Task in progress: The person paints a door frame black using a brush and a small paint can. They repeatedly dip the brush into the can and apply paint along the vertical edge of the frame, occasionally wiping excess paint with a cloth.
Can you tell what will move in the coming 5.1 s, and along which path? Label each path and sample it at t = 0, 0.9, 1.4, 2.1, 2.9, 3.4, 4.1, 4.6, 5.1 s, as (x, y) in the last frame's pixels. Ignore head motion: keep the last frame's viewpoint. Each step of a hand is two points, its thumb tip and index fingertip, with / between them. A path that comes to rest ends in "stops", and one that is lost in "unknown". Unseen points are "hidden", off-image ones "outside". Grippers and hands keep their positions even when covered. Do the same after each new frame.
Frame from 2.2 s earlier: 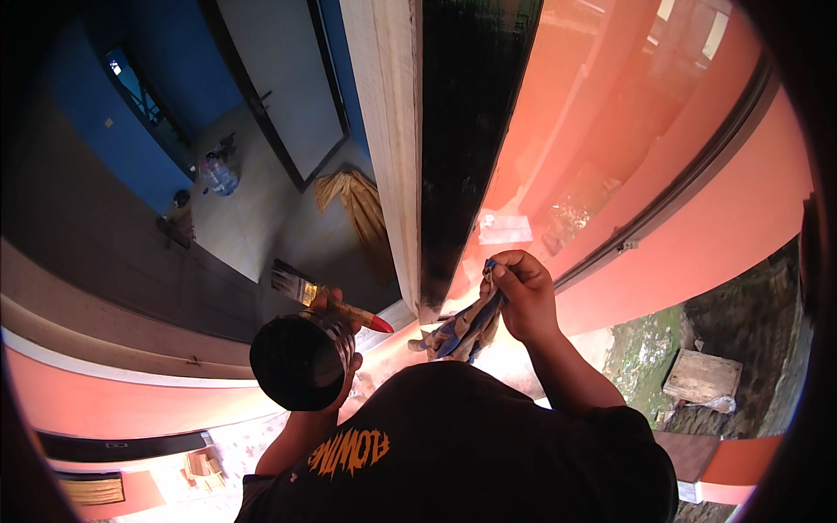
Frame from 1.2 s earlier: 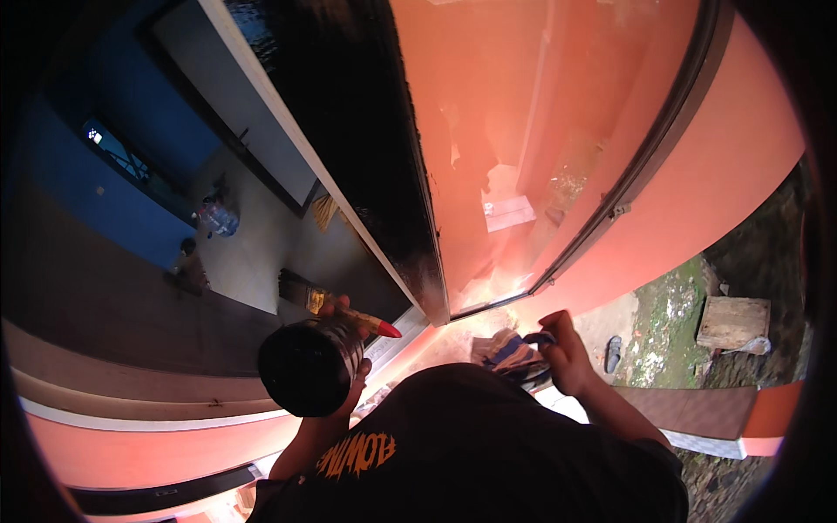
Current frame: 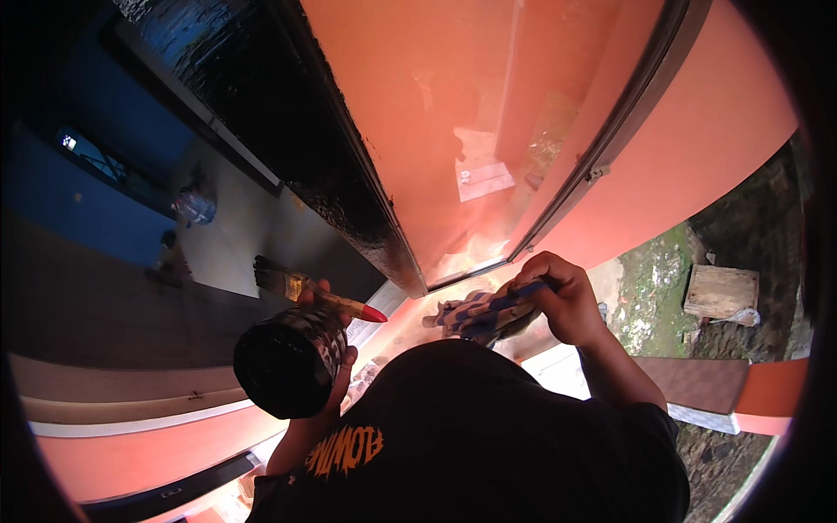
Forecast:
small black paint can: (288, 363) (294, 366) (295, 369) (292, 373) (301, 373) (302, 374) (288, 378) (277, 381) (277, 373)
paintbrush with red-tipped handle: (318, 294) (316, 299) (315, 297) (306, 303) (315, 306) (316, 307) (304, 312) (293, 318) (295, 308)
blue and beige striped cloth: (481, 314) (497, 300) (483, 299) (475, 284) (464, 264) (460, 272) (451, 284) (449, 274) (447, 287)
left hand: (343, 353)/(309, 291) (285, 350)/(304, 295) (330, 355)/(306, 296) (344, 358)/(302, 299) (299, 351)/(306, 303) (354, 364)/(311, 303) (293, 355)/(297, 309) (286, 366)/(295, 315) (277, 351)/(292, 305)
right hand: (529, 290)/(519, 281) (534, 274)/(516, 269) (515, 267)/(507, 267) (472, 236)/(469, 226) (468, 188)/(469, 179) (467, 187)/(464, 185) (446, 214)/(445, 207) (444, 194)/(446, 191) (437, 223)/(435, 219)

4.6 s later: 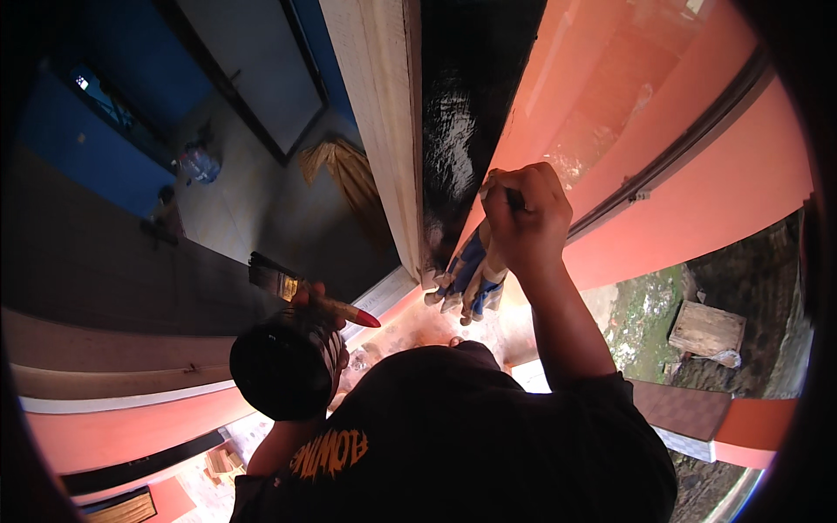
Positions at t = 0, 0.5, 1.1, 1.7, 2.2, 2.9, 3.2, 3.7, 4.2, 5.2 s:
small black paint can: (284, 365) (287, 355) (269, 377) (264, 406) (275, 397) (287, 375) (291, 395) (297, 402) (298, 400) (340, 349)
paintbrush with red-tipped handle: (310, 295) (316, 286) (290, 300) (266, 339) (280, 328) (306, 305) (300, 325) (299, 343) (300, 340) (362, 309)
blue and beige striped cloth: (471, 272) (462, 285) (453, 312) (398, 288) (392, 293) (398, 290) (398, 290) (393, 286) (376, 300) (310, 370)
left hand: (296, 348)/(312, 292) (289, 331)/(313, 281) (308, 360)/(284, 296) (267, 376)/(259, 335) (320, 376)/(272, 324) (280, 340)/(296, 288) (275, 323)/(294, 311) (281, 324)/(291, 317) (288, 326)/(298, 317) (388, 355)/(363, 313)
right hand: (495, 189)/(500, 187) (476, 218)/(476, 213) (453, 282)/(451, 275) (350, 246)/(349, 245) (420, 311)/(430, 312) (465, 351)/(468, 345) (441, 349)/(437, 338) (408, 324)/(409, 313) (386, 343)/(385, 323) (392, 334)/(380, 316)

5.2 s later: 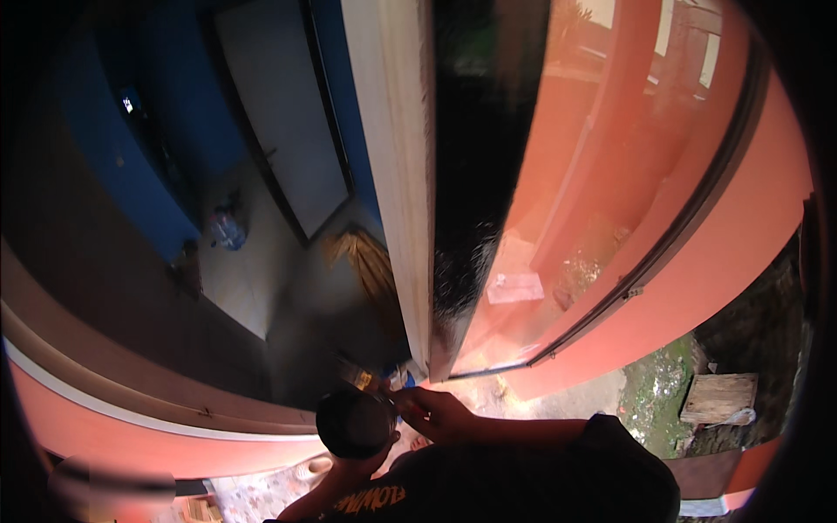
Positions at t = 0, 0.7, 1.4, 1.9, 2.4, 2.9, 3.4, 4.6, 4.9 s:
small black paint can: (354, 424) (347, 419) (382, 358) (399, 363) (404, 340) (403, 326) (413, 326) (398, 337) (398, 338)
paintbrush with red-tipped handle: (379, 391) (426, 349) (498, 292) (375, 327) (430, 264) (427, 339) (455, 323) hidden hidden
left hand: (398, 434)/(380, 394) (376, 425)/(379, 390) (331, 371)/(366, 333) (343, 362)/(378, 327) (340, 357)/(383, 318) (346, 346)/(396, 309) (357, 346)/(398, 316) (358, 349)/(400, 325) (357, 351)/(397, 328)
right hand: (404, 413)/(394, 398) (434, 376)/(438, 352) (524, 288)/(547, 220) (370, 363)/(373, 330) (415, 250)/(423, 240) (447, 353)/(438, 351) (443, 351)/(440, 330) unknown

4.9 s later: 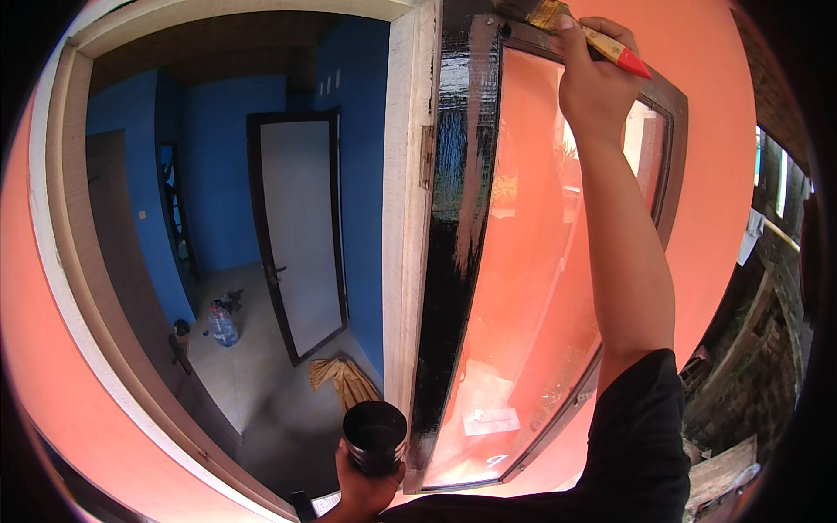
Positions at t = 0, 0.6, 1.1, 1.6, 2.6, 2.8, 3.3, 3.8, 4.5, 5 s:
small black paint can: (374, 437) (375, 436) (376, 437) (375, 438) (383, 439) (382, 435) (383, 436) (385, 437) (388, 433) (393, 436)
paintbrush with red-tipped handle: (575, 29) (585, 19) (570, 16) outside outside outside outside outside outside outside
right hand: (562, 21)/(578, 25) (576, 4)/(594, 10) (556, 2)/(571, 10) outside outside outside outside outside outside outside

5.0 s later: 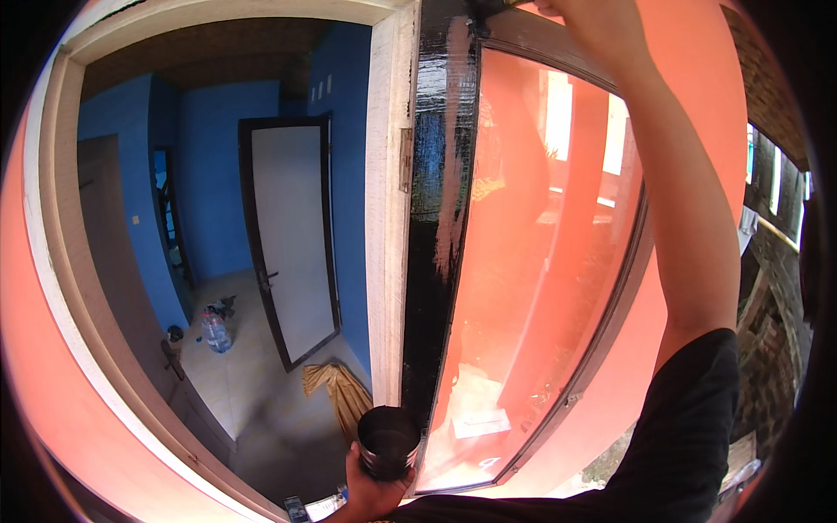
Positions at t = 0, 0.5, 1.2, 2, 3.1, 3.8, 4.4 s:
paintbrush with red-tipped handle: (504, 5) (510, 8) (520, 11) (545, 26) (510, 170) hidden hidden
right hand: outside outside outside outside/(558, 12) (486, 170)/(498, 172) outside outside

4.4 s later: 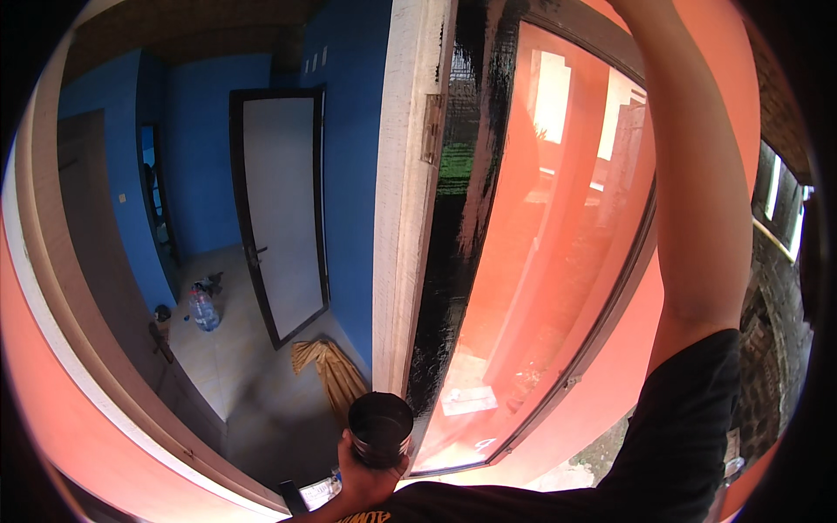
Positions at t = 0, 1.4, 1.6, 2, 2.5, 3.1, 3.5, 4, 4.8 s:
paintbrush with red-tipped handle: hidden (530, 16) outside outside (531, 28) (541, 104) outside (604, 15) (541, 20)
right hand: outside (526, 11)/(548, 24) outside outside (525, 20)/(547, 31) (517, 83)/(535, 96) outside (595, 0)/(605, 14) (530, 8)/(545, 16)

